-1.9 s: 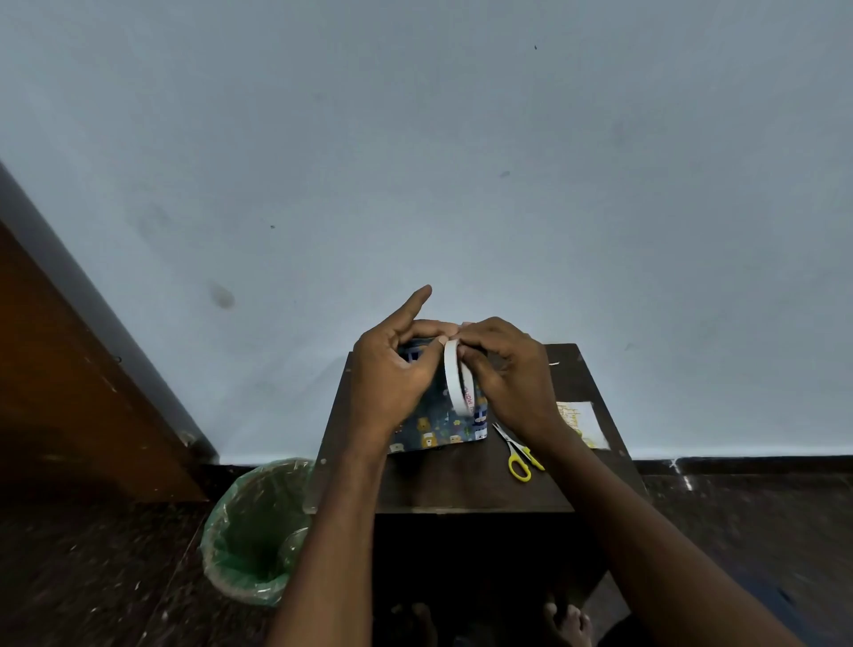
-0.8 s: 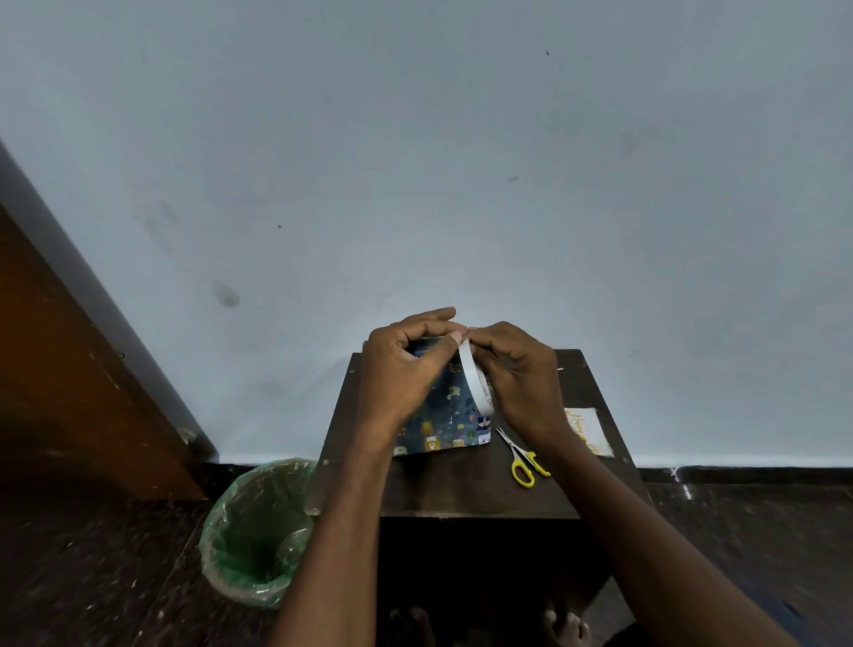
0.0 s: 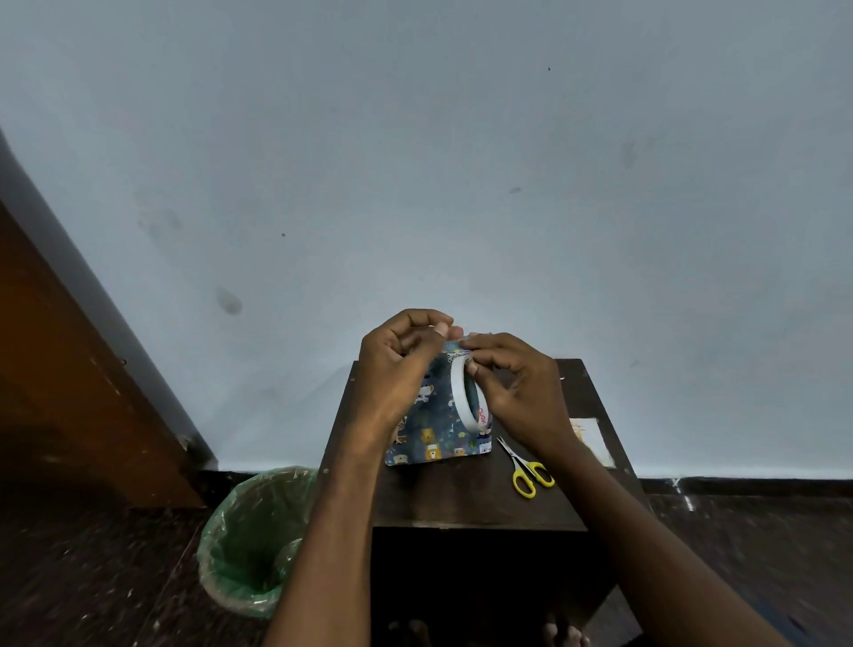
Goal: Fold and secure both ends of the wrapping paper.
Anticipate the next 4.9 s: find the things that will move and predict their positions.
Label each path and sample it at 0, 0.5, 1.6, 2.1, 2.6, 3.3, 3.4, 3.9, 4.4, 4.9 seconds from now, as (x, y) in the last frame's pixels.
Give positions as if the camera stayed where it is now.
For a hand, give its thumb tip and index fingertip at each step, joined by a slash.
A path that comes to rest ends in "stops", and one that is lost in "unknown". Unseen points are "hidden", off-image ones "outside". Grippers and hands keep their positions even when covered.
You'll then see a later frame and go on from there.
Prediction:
yellow-handled scissors: (522, 467) (522, 467) (522, 467) (522, 466) (516, 462) (529, 381) (527, 383) (523, 382) (510, 377) (510, 378)
left hand: (441, 329)/(449, 324) (463, 357)/(459, 331) (481, 362)/(477, 345) (483, 364)/(479, 347) (481, 365)/(477, 348) (479, 366)/(480, 342) (479, 365)/(479, 342) (473, 365)/(479, 339) stops
right hand: (474, 363)/(465, 356) (479, 372)/(464, 344) (531, 407)/(517, 407) (531, 470)/(535, 445) (524, 461)/(526, 439) (535, 394)/(520, 374) (533, 399)/(518, 375) (530, 399)/(512, 371) (519, 391)/(500, 366) (515, 388)/(500, 365)

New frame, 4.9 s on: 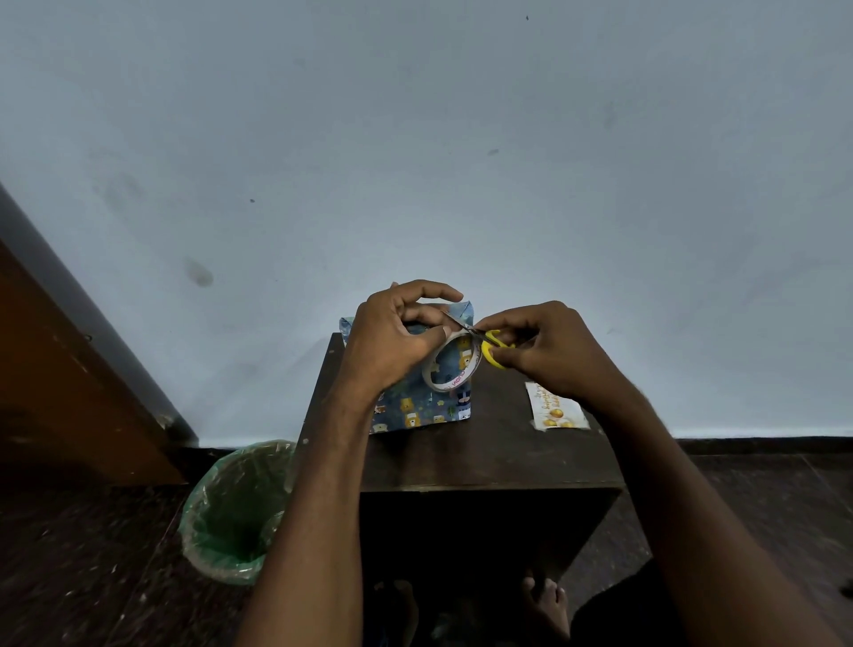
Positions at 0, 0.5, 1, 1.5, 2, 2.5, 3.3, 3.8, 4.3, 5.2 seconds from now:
roll of clear tape: (452, 360) (453, 359) (453, 361) (443, 374) (451, 364) (462, 352) (496, 385) stops
yellow-handled scissors: (485, 339) (503, 360) (489, 427) stops
left hand: (447, 328)/(456, 299) (448, 328)/(450, 287) (451, 329)/(444, 283) (455, 331)/(445, 287) (454, 320)/(430, 275) (458, 321)/(419, 253) (440, 320)/(447, 296) (438, 322)/(449, 299) (439, 319)/(455, 292) (447, 321)/(460, 295)
right hand: (492, 352)/(477, 329) (517, 381)/(496, 354) (502, 418)/(494, 408) (462, 357)/(468, 354) (477, 347)/(492, 354) (501, 338)/(506, 347) (522, 389)/(528, 391) (508, 317)/(503, 321) (465, 329)/(467, 303) (488, 321)/(473, 300)

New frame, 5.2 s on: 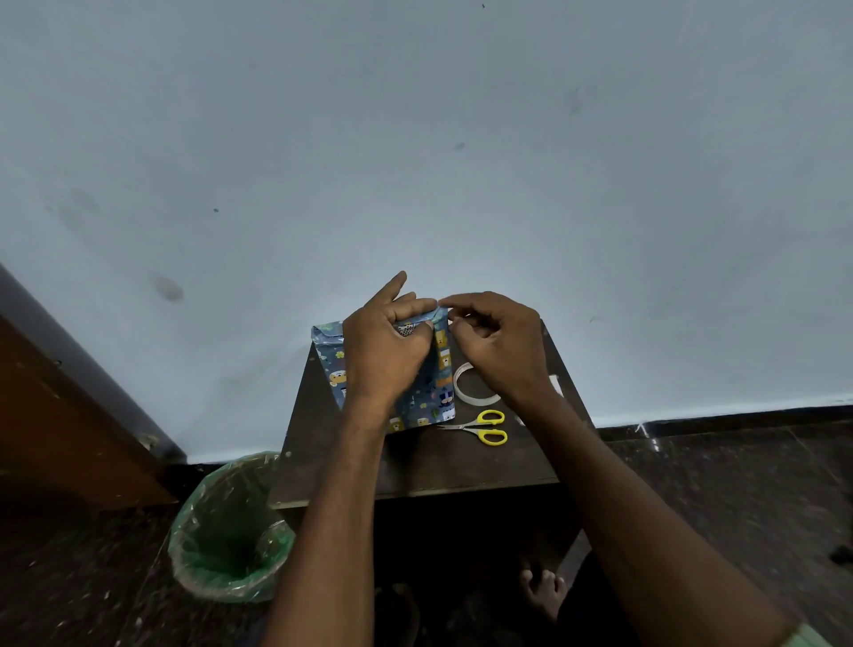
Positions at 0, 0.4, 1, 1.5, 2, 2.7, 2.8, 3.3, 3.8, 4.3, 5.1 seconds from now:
roll of clear tape: (477, 383) (477, 383) hidden hidden (475, 384) (468, 339) (467, 324) (446, 316) (449, 327) (438, 347) (420, 358)
left hand: (421, 324)/(433, 296) (437, 298)/(426, 302) (393, 299)/(395, 277) (391, 318)/(410, 300) (385, 315)/(402, 294) (397, 317)/(415, 290) (399, 321)/(414, 293) (424, 291)/(422, 309) (430, 303)/(429, 311) (415, 310)/(426, 306) (390, 287)/(396, 284)
right hand: (463, 321)/(446, 301) (465, 324)/(447, 316) (442, 344)/(438, 290) (436, 339)/(444, 290) (477, 375)/(466, 373) (469, 347)/(469, 356) (470, 338)/(472, 345) (454, 350)/(456, 349) (471, 306)/(473, 292) (464, 316)/(455, 301) (434, 341)/(447, 368)

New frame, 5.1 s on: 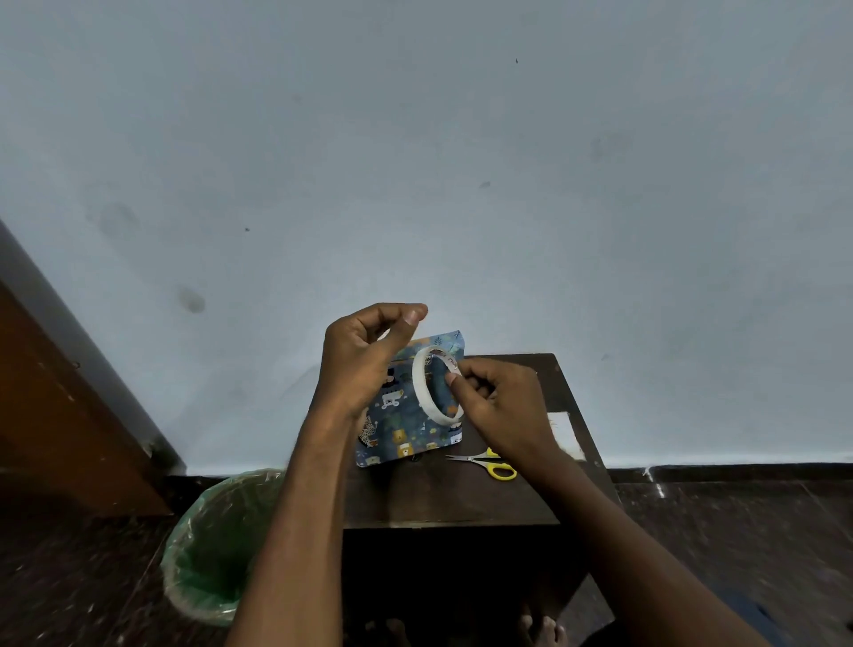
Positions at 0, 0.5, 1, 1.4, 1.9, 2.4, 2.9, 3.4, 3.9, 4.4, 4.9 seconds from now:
roll of clear tape: (439, 387) (432, 402) (438, 414) (440, 408) (444, 403) (447, 399) (443, 401) (443, 401) (443, 402) (443, 402) (437, 416)
yellow-handled scissors: (486, 462) (486, 462) (486, 462) (484, 462) (516, 382) (497, 382) (482, 375) (497, 377) (491, 439) (470, 442) (470, 442)
left hand: (414, 316)/(420, 313) (444, 358)/(439, 334) (450, 362)/(450, 344) (449, 362)/(450, 342) (448, 358)/(451, 338) (443, 357)/(452, 335) (443, 358)/(452, 336) (447, 357)/(444, 319) (448, 355)/(441, 316) (449, 359)/(442, 320) (452, 364)/(445, 323)
right hand: (452, 371)/(463, 399) (467, 394)/(466, 417) (498, 447)/(489, 441) (492, 448)/(484, 437) (538, 400)/(513, 381) (497, 393)/(485, 368) (485, 381)/(473, 358) (505, 392)/(487, 364) (504, 436)/(484, 430) (499, 375)/(487, 371) (454, 391)/(456, 393)

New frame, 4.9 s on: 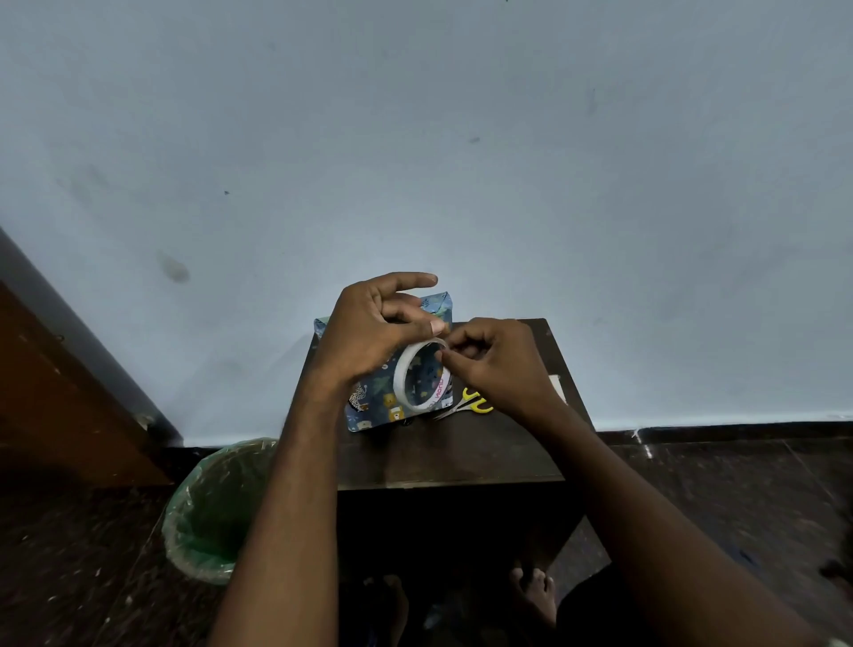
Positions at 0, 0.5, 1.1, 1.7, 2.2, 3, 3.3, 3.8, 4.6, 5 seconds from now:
roll of clear tape: (422, 375) (437, 353) (499, 406) (482, 417) stops
left hand: (440, 326)/(432, 285) (442, 314)/(421, 269) (418, 326)/(415, 263) (412, 315)/(420, 271) (359, 327)/(327, 282) (330, 340)/(312, 299) (331, 343)/(322, 310) (335, 343)/(327, 327) (336, 347)/(329, 322) (330, 343)/(327, 316)
right hand: (442, 354)/(444, 356) (471, 328)/(463, 327) (490, 380)/(476, 387) (440, 299)/(435, 253) (417, 328)/(397, 302) (355, 348)/(339, 319) (362, 344)/(343, 326) (364, 339)/(349, 328) (370, 342)/(342, 322) (370, 342)/(342, 330)

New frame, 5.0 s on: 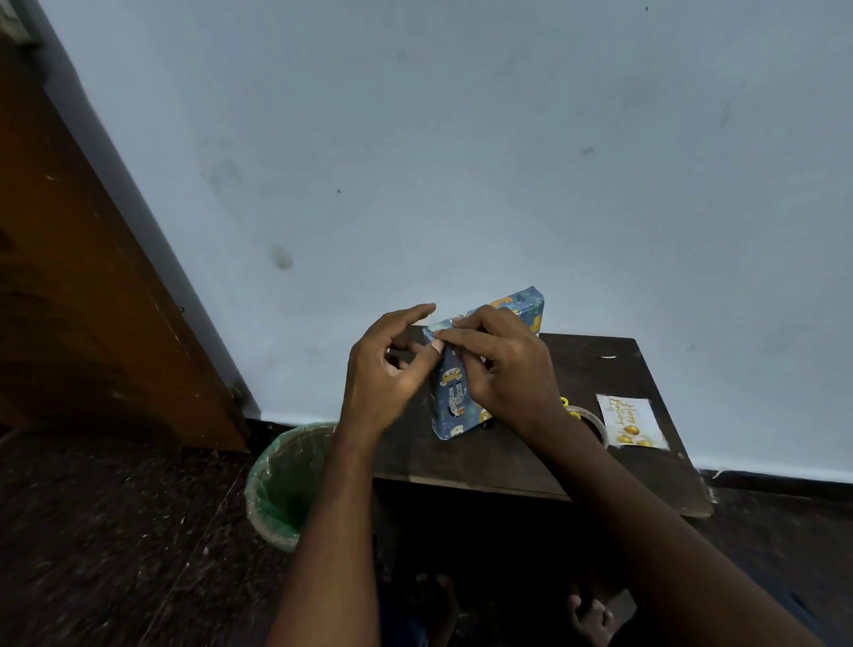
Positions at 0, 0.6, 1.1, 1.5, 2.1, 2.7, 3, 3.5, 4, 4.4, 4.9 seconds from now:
blue patterned gift-wrapped box: (482, 360) (484, 361) (483, 359) (483, 359) (476, 353) (464, 339) (480, 328) (482, 348) (480, 366) stops
left hand: (434, 340)/(433, 314) (412, 324)/(439, 318) (409, 327)/(438, 326) (412, 309)/(430, 356) (459, 373)/(454, 355) (431, 343)/(434, 348) (473, 347)/(481, 368) (457, 313)/(422, 298) (454, 322)/(432, 310) (462, 321)/(461, 309) (460, 319)/(463, 306)
right hand: (471, 343)/(446, 329) (462, 355)/(436, 315) (464, 353)/(450, 335) (451, 360)/(437, 321) (506, 345)/(516, 278) (512, 322)/(515, 323) (478, 359)/(510, 313) (503, 340)/(524, 293) (502, 330)/(503, 301) (511, 319)/(501, 304) (502, 326)/(499, 307)

